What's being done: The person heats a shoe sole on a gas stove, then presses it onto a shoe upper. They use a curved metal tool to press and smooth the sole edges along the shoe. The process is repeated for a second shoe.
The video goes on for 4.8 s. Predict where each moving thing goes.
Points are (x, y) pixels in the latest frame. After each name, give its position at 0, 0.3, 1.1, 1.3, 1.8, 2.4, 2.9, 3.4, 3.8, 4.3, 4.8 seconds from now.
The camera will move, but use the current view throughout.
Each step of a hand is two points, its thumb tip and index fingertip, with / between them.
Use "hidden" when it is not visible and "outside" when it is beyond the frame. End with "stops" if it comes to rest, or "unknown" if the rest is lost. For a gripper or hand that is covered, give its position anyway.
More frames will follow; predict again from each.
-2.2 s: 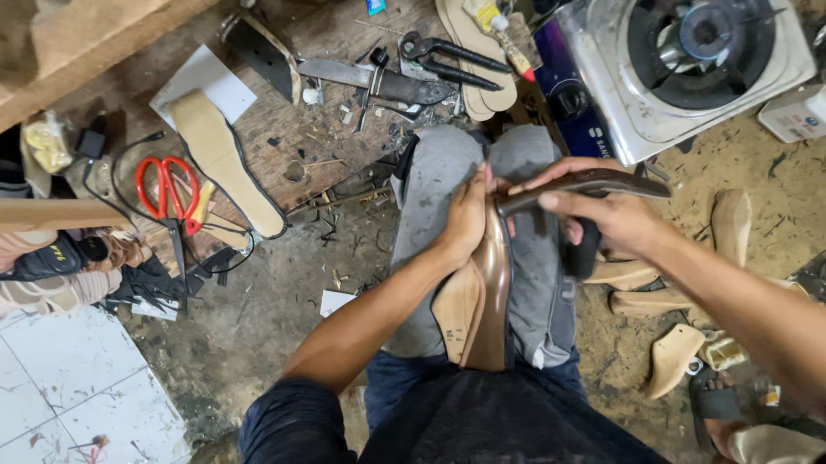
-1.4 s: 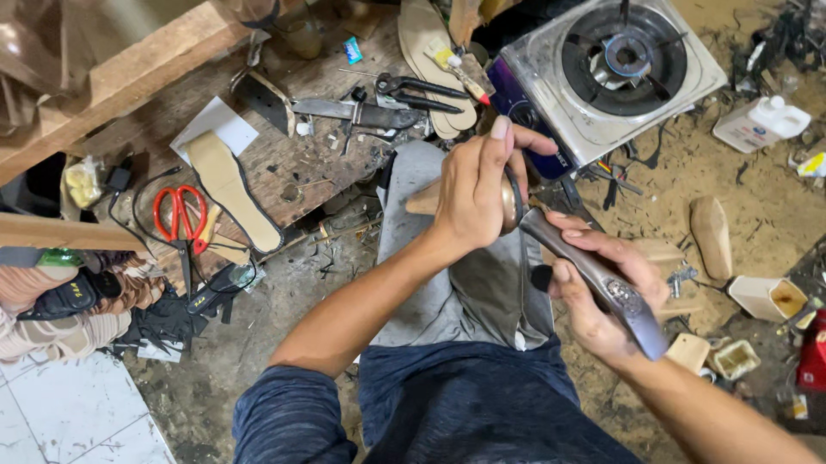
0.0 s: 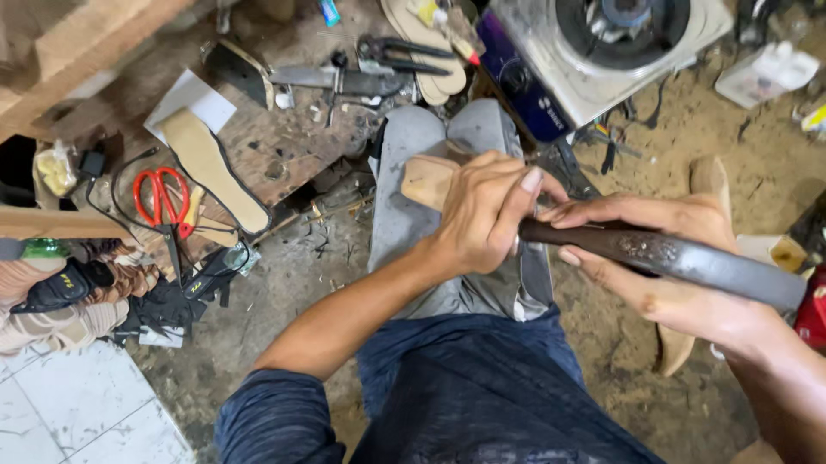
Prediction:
bronze shoe with black sole on a wooden last: (458, 191) (447, 193) (452, 219) (464, 225) (470, 220) stops
curved metal cobbler's hammer with black handle: (652, 253) (593, 234) (570, 290) (592, 303) (617, 346) (605, 327) (604, 310) (595, 296) (587, 258) (571, 217) (555, 182)
left hand: (536, 174)/(557, 195) (505, 165)/(544, 180) (457, 226)/(407, 221) (473, 224)/(441, 200) (490, 236)/(469, 230) (496, 246)/(456, 229) (497, 250)/(451, 232) (498, 252)/(449, 230) (498, 256)/(447, 231) (499, 257)/(450, 231) (496, 257)/(456, 234)
right hand: (582, 252)/(578, 222) (571, 232)/(554, 209) (557, 302)/(545, 277) (575, 312)/(568, 284) (561, 337)/(560, 315) (569, 309)/(569, 295) (556, 295)/(561, 281) (550, 282)/(550, 269) (538, 252)/(539, 241) (516, 212)/(520, 203) (508, 181)/(510, 173)

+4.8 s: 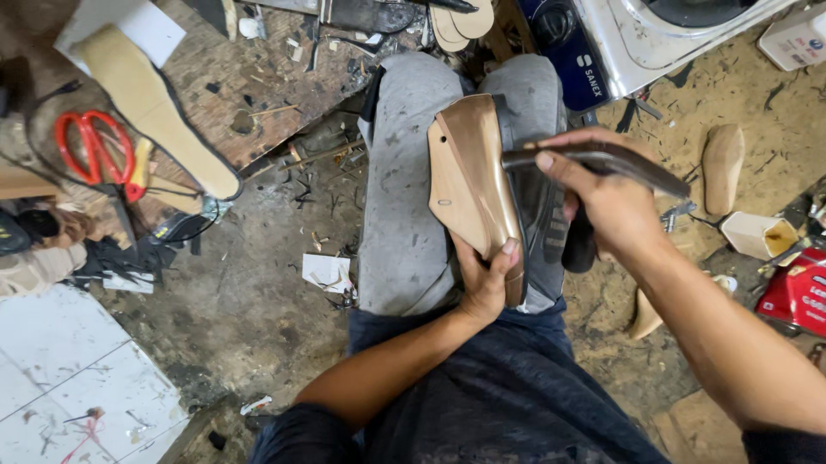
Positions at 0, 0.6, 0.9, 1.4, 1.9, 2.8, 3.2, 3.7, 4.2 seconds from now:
bronze shoe with black sole on a wooden last: (478, 191) (496, 162) (594, 135) (607, 118) (618, 169) (586, 172) (573, 200) outside outside
curved metal cobbler's hammer with black handle: (594, 164) (517, 318) stops
left hand: (509, 244)/(463, 206) (450, 260)/(436, 144) (449, 194)/(464, 60) (513, 158)/(501, 41) (658, 297)/(694, 245) (531, 106)/(569, 78) (508, 215)/(524, 169) outside outside
right hand: (542, 164)/(544, 151) (610, 219)/(605, 142) (689, 169)/(650, 123) (698, 153)/(655, 118) (583, 119)/(596, 92) (636, 232)/(574, 187) (666, 222)/(646, 148) (502, 190)/(505, 177) (508, 187)/(507, 180)

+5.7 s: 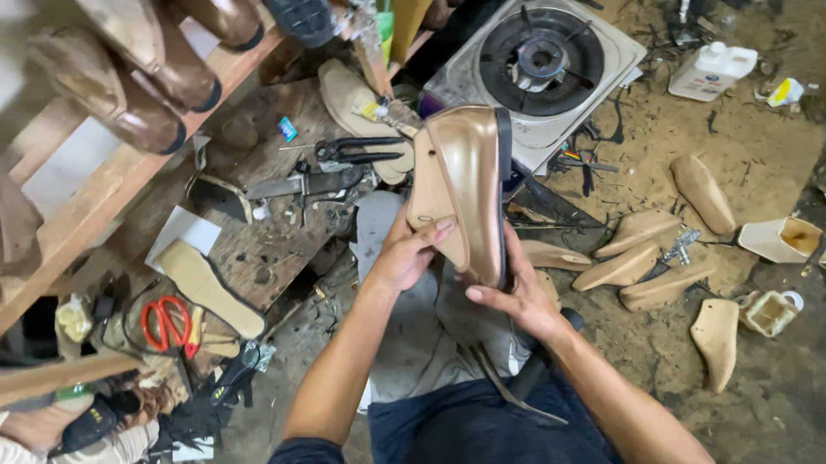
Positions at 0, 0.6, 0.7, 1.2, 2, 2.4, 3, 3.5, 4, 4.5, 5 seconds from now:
bronze shoe with black sole on a wooden last: (465, 191) (427, 297) (436, 313) (440, 323) (433, 300) (438, 310) (418, 284) (406, 170) (398, 205) (382, 205) (399, 272)
curved metal cobbler's hammer with black handle: (523, 384) (534, 387) (550, 387) (523, 278) (512, 242) (510, 242) (511, 413) outside outside outside (533, 410)
left hand: (443, 227)/(438, 187) (417, 263)/(412, 220) (430, 279)/(428, 234) (442, 270)/(445, 251) (441, 267)/(449, 253) (442, 262)/(446, 246) (416, 320)/(407, 287) (384, 164)/(376, 114) (387, 225)/(382, 165) (364, 219)/(356, 182) (387, 283)/(390, 261)
right hand: (471, 295)/(497, 218) (555, 395)/(516, 380) (571, 401)/(537, 381) (517, 273)/(501, 262) (493, 261)/(485, 254) (495, 249)/(490, 253) (529, 400)/(493, 370) (460, 98)/(450, 103) (450, 138)/(443, 153) (463, 161)/(453, 133) (561, 418)/(531, 393)

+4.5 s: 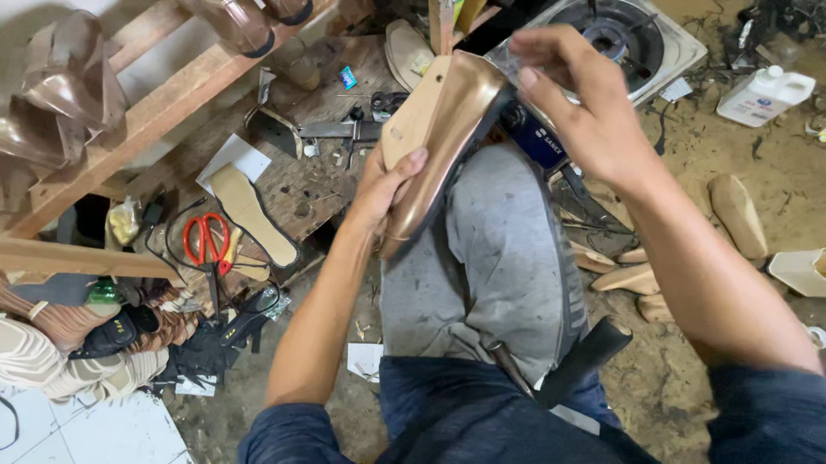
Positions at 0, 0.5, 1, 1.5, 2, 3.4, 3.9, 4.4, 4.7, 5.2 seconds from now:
bronze shoe with black sole on a wooden last: (439, 144) (439, 219) (464, 269) (465, 263) (465, 254) (453, 218) (452, 220) (459, 269) (477, 269) (472, 256)
curved metal cobbler's hammer with black handle: (555, 387) (553, 359) (575, 234) (546, 200) (547, 150) (551, 233) (573, 206) (562, 278) (591, 303) (577, 309)
left hand: (423, 150)/(416, 123) (427, 226)/(431, 209) (456, 222)/(462, 204) (469, 215)/(477, 202) (471, 211)/(477, 202) (466, 225)/(464, 215) (468, 241)/(464, 227) (441, 263)/(451, 256) (474, 286)/(465, 272) (479, 287)/(461, 270)
right hand: (538, 84)/(531, 62) (577, 376)/(550, 350) (558, 239)/(540, 231) (532, 210)/(521, 204) (517, 191)/(507, 191) (548, 241)/(528, 231) (542, 247)/(529, 236) (554, 284)/(530, 284) (574, 306)/(554, 305) (554, 313)/(544, 307)

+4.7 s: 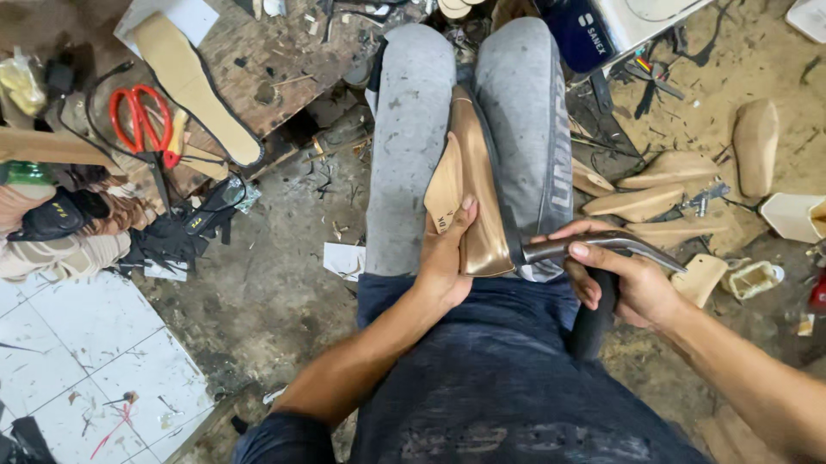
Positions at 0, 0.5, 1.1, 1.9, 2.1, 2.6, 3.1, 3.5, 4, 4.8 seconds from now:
bronze shoe with black sole on a wooden last: (472, 187) (468, 169) (469, 173) (473, 175) (474, 178) (473, 179) (435, 178) (448, 140) (528, 36) (519, 46)
curved metal cobbler's hammer with black handle: (601, 251) (581, 253) (577, 185) (561, 140) (559, 120) (553, 64) (555, 157) (516, 269) stops
left hand: (467, 207)/(459, 189) (471, 205)/(453, 182) (475, 211)/(456, 188) (477, 210)/(458, 189) (478, 212)/(459, 192) (476, 209)/(458, 187) (429, 205)/(415, 175) (430, 140)/(435, 101) (535, 122)/outside (544, 134)/outside
right hand: (576, 247)/(554, 241) (550, 247)/(540, 238) (532, 195)/(527, 191) (522, 129)/(524, 129) (516, 115)/(518, 112) (501, 79)/(502, 74) (519, 165)/(512, 138) (502, 190)/(493, 123) (519, 79)/outside (524, 79)/outside

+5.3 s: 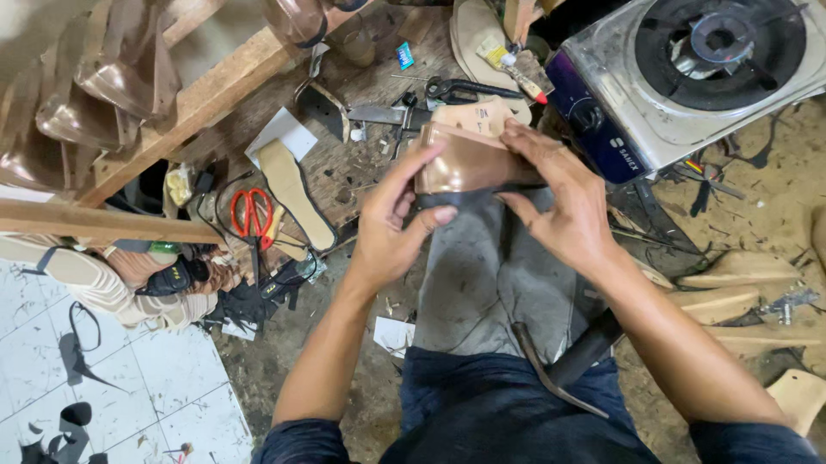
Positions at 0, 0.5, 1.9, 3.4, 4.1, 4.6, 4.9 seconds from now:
bronze shoe with black sole on a wooden last: (478, 157) (440, 164) (518, 191) (516, 182) (499, 177) (517, 195) (518, 195)
curved metal cobbler's hammer with black handle: (563, 371) (563, 371) (691, 231) (586, 190) (532, 169) (698, 209) (686, 191)
left hand: (456, 215)/(438, 147) (388, 184)/(364, 141) (465, 187)/(441, 160) (489, 180)/(457, 162) (480, 177)/(452, 159) (457, 182)/(439, 160) (461, 185)/(440, 163)
right hand: (505, 201)/(516, 131) (506, 198)/(506, 143) (628, 228)/(628, 203) (548, 204)/(540, 178) (498, 189)/(497, 174) (637, 210)/(640, 188) (624, 202)/(620, 178)

